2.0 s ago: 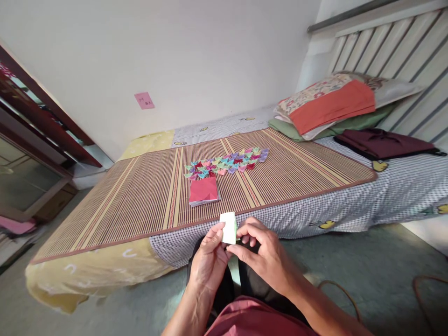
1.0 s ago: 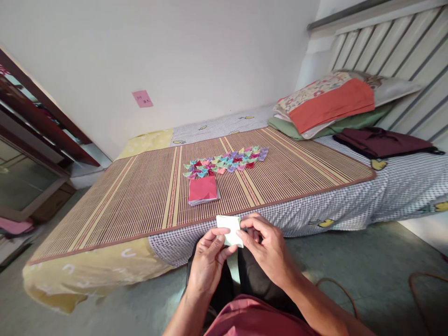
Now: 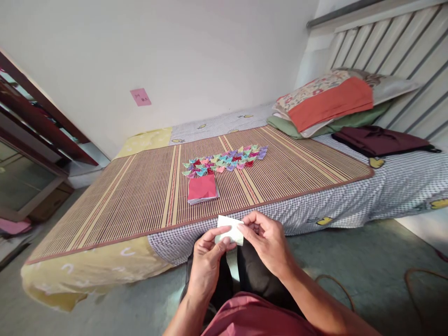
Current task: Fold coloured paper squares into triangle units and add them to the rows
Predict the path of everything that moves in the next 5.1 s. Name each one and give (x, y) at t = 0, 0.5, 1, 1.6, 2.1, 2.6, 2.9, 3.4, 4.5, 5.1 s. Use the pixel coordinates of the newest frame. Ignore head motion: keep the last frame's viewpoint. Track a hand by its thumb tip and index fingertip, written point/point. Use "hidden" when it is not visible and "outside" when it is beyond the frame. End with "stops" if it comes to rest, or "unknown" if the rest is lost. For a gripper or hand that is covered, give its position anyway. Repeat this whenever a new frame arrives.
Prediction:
light green folded paper: (230, 231) (226, 232) (221, 232) (222, 232) (224, 235) (226, 238) (225, 241) (226, 247) (239, 266) (241, 276)
left hand: (231, 237)/(228, 229) (223, 229)/(220, 231) (221, 230)/(217, 224) (224, 230)/(218, 234) (225, 232)/(219, 239) (230, 235)/(227, 232) (227, 233)/(226, 234) (227, 235)/(226, 241) (226, 249)/(223, 278) (239, 269)/(226, 281)
right hand: (239, 224)/(243, 232) (240, 226)/(245, 238) (238, 230)/(241, 243) (233, 227)/(228, 220) (233, 225)/(234, 232) (234, 227)/(235, 231) (233, 228)/(234, 233) (230, 230)/(234, 235) (240, 234)/(245, 249) (235, 254)/(243, 260)

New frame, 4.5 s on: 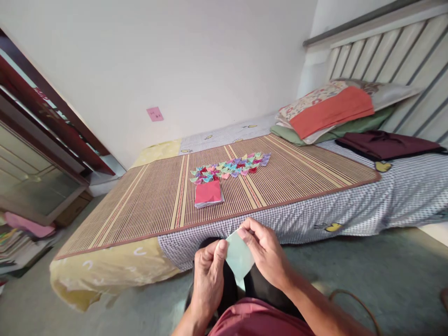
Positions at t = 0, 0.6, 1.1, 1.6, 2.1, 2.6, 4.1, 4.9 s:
light green folded paper: (238, 255) (238, 263) (226, 208) (219, 175) (206, 172) (206, 171) (208, 179) (207, 180)
left hand: (226, 239)/(224, 267) (236, 255)/(227, 268) (216, 200)/(217, 195) (217, 168)/(220, 170) (200, 168)/(205, 169) (202, 168)/(206, 168) (208, 176)/(210, 176) (205, 174)/(207, 174)
right hand: (238, 228)/(244, 241) (233, 242)/(241, 250) (224, 197)/(233, 205) (219, 168)/(224, 174) (211, 172)/(213, 166) (211, 173)/(209, 166) (213, 176)/(212, 178) (212, 181)/(211, 179)

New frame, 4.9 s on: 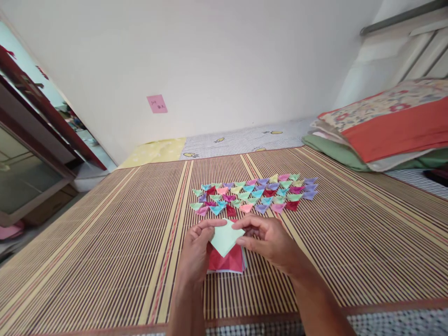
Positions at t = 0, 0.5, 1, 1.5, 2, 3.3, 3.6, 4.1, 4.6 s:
light green folded paper: (225, 238) (227, 239) (228, 241) (235, 246) (239, 251) (239, 245) stops
left hand: (223, 225)/(226, 222) (221, 223)/(227, 228) (231, 230)/(231, 229) (240, 235)/(238, 241) (251, 245)/(239, 250) (247, 237)/(232, 246) (245, 235)/(229, 243) (249, 240)/(229, 239) (252, 244)/(237, 247)
right hand: (236, 240)/(232, 232) (238, 233)/(238, 237) (238, 230)/(242, 238) (240, 230)/(250, 239) (241, 234)/(248, 239) (241, 228)/(246, 237) (242, 226)/(247, 237) (243, 227)/(251, 237) (244, 229)/(249, 231)

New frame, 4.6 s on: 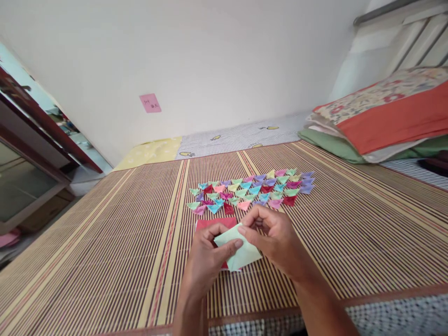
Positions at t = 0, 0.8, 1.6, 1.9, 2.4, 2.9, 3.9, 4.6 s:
light green folded paper: (238, 246) (243, 241) (231, 236) (229, 235) (237, 237) (240, 242) (248, 245) (227, 219)
left hand: (247, 243)/(233, 246) (235, 229)/(238, 246) (233, 225)/(232, 227) (232, 225)/(230, 229) (245, 228)/(237, 241) (252, 236)/(241, 249) (253, 243)/(239, 254) (233, 222)/(229, 212)
right hand: (240, 228)/(244, 229) (244, 219)/(249, 231) (231, 232)/(241, 240) (243, 224)/(248, 235) (242, 221)/(237, 222) (243, 225)/(245, 231) (248, 217)/(254, 228) (236, 220)/(241, 228)

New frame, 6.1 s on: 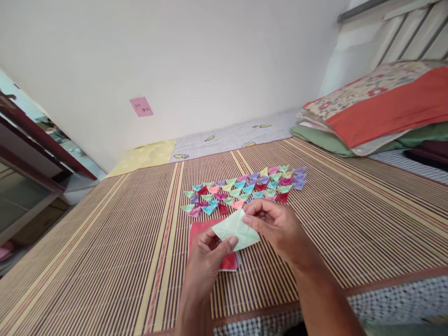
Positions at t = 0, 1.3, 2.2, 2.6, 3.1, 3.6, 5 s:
light green folded paper: (236, 231) (238, 234) (233, 230) (227, 226) (229, 229) stops
left hand: (242, 237)/(238, 226) (243, 239)/(241, 228) (239, 238)/(232, 235) (228, 226)/(226, 223) (231, 232)/(223, 225) (232, 231)/(226, 231) (237, 234)/(232, 238)
right hand: (242, 216)/(247, 221) (243, 217)/(244, 213) (237, 224)/(243, 231) (234, 227)/(243, 235) (235, 228)/(243, 236) (232, 229)/(239, 238) (234, 227)/(237, 236)

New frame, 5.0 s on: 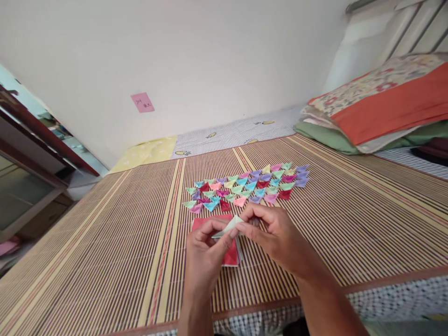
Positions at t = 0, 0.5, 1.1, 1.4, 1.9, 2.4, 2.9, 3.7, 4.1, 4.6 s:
left hand: (239, 230)/(235, 234) (229, 229)/(229, 245) (210, 218)/(212, 214) (210, 214)/(217, 212) (221, 221)/(219, 216) (225, 222)/(225, 218) (228, 222)/(227, 220) (228, 222)/(227, 224) (227, 223)/(228, 223) (231, 224)/(230, 225)

